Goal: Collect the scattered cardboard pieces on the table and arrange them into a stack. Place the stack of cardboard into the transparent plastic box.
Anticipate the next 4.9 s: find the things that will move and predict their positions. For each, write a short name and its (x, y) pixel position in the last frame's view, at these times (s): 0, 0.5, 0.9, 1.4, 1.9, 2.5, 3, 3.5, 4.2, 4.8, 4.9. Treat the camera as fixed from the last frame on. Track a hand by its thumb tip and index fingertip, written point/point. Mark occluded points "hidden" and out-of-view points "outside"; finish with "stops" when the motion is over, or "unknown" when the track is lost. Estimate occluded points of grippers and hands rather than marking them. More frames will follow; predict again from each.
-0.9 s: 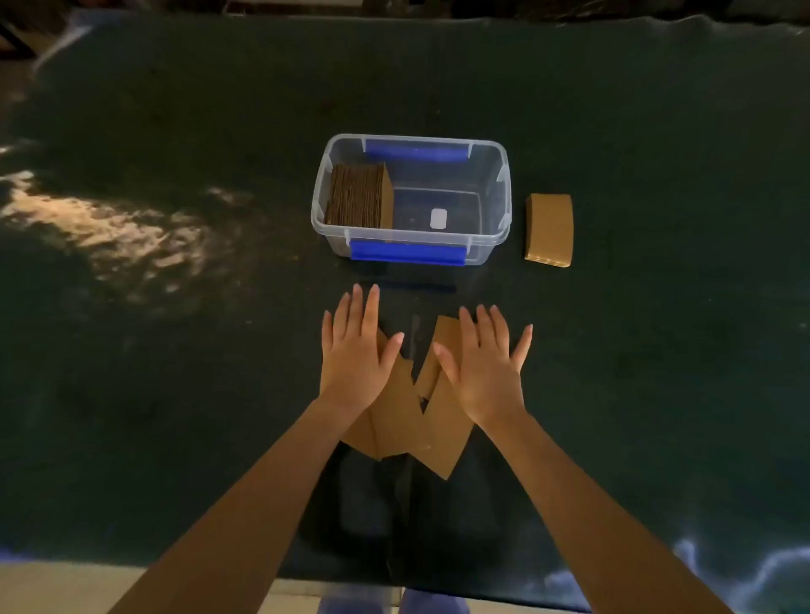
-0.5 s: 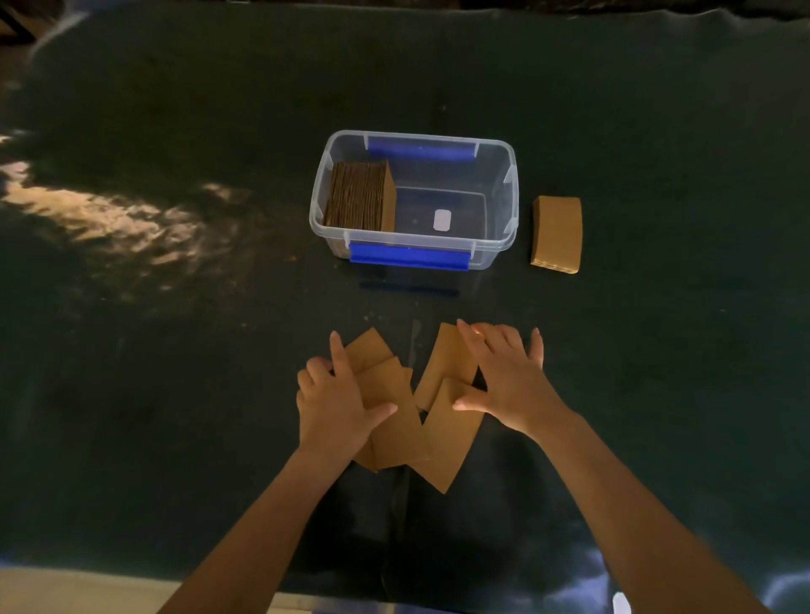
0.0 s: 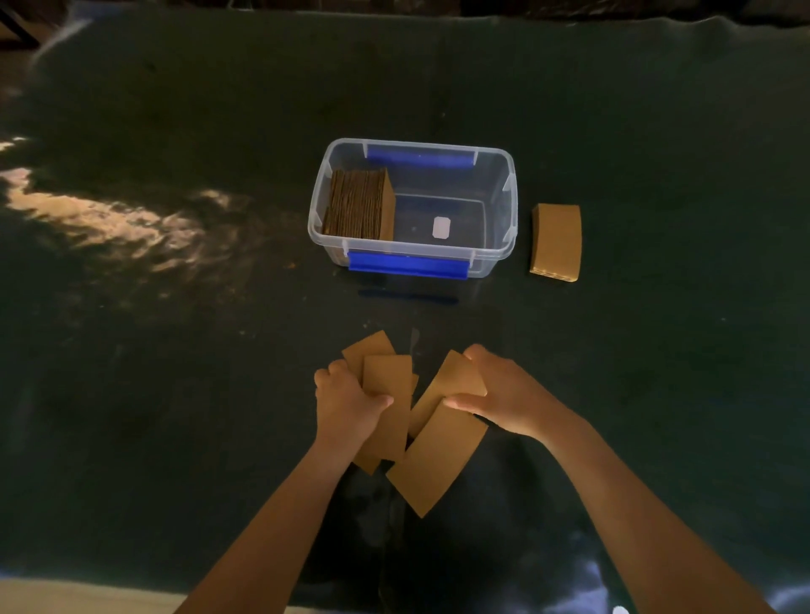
brown cardboard pieces: (385, 403) (394, 375) (385, 373) (403, 376) (414, 383) (473, 337) hidden hidden hidden hidden hidden
brown cardboard pieces: (442, 428) (440, 415) (407, 390) (421, 391) (427, 396) (488, 351) (573, 243) (559, 240) hidden hidden hidden
stack of brown cardboard: (556, 242) (556, 242) (556, 242) (556, 242) (556, 242) (556, 242) hidden hidden (604, 275) (430, 342) (427, 346)
left hand: (392, 398)/(349, 366) (391, 377)/(375, 341) (400, 363)/(401, 361) (407, 389)/(400, 339) (402, 409)/(358, 358) (457, 376)/(445, 357) (559, 264)/(543, 268) (553, 261)/(526, 261) (572, 293)/(564, 276) (393, 360)/(378, 309) (394, 366)/(374, 311)
right hand: (441, 405)/(457, 360) (451, 400)/(452, 388) (400, 355)/(399, 325) (414, 366)/(414, 339) (440, 374)/(451, 369) (507, 334)/(508, 324) (571, 217)/(567, 199) (555, 220)/(554, 210) (634, 274)/(638, 243) (455, 359)/(469, 313) (454, 362)/(468, 317)

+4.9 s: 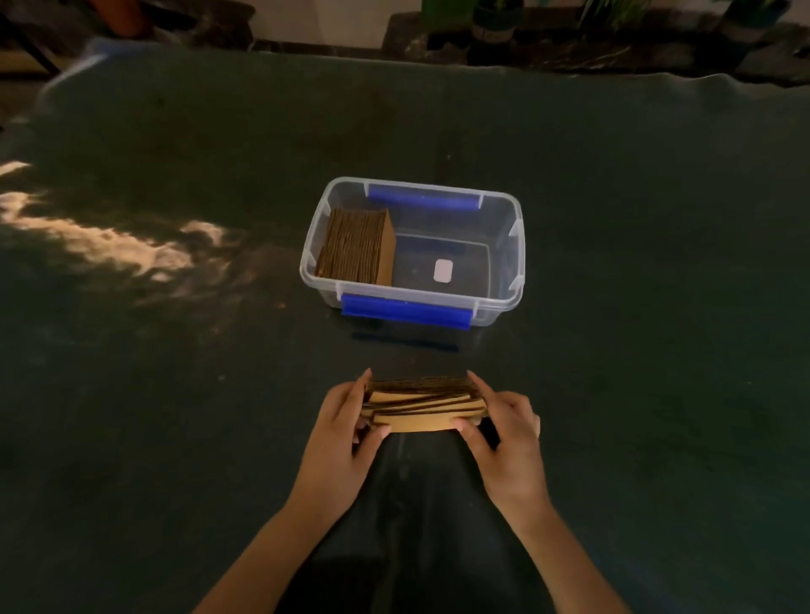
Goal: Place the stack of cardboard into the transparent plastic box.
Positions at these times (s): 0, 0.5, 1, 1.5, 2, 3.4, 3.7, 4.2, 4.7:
stack of brown cardboard: (424, 404) (425, 406) (422, 401) (422, 403) (424, 406) (488, 226) (487, 234) (484, 250) (492, 262)
left hand: (386, 425)/(367, 361) (397, 440)/(360, 374) (393, 437)/(362, 376) (387, 436)/(362, 377) (379, 435)/(368, 391) (494, 246)/(473, 220) (493, 265)/(473, 236) (490, 289)/(465, 262) (512, 292)/(481, 283)
right hand: (453, 423)/(470, 373) (443, 434)/(482, 372) (454, 423)/(472, 365) (456, 422)/(471, 375) (462, 425)/(465, 384) (497, 231)/(491, 219) (492, 227)/(488, 219) (505, 244)/(477, 221) (513, 216)/(482, 223)

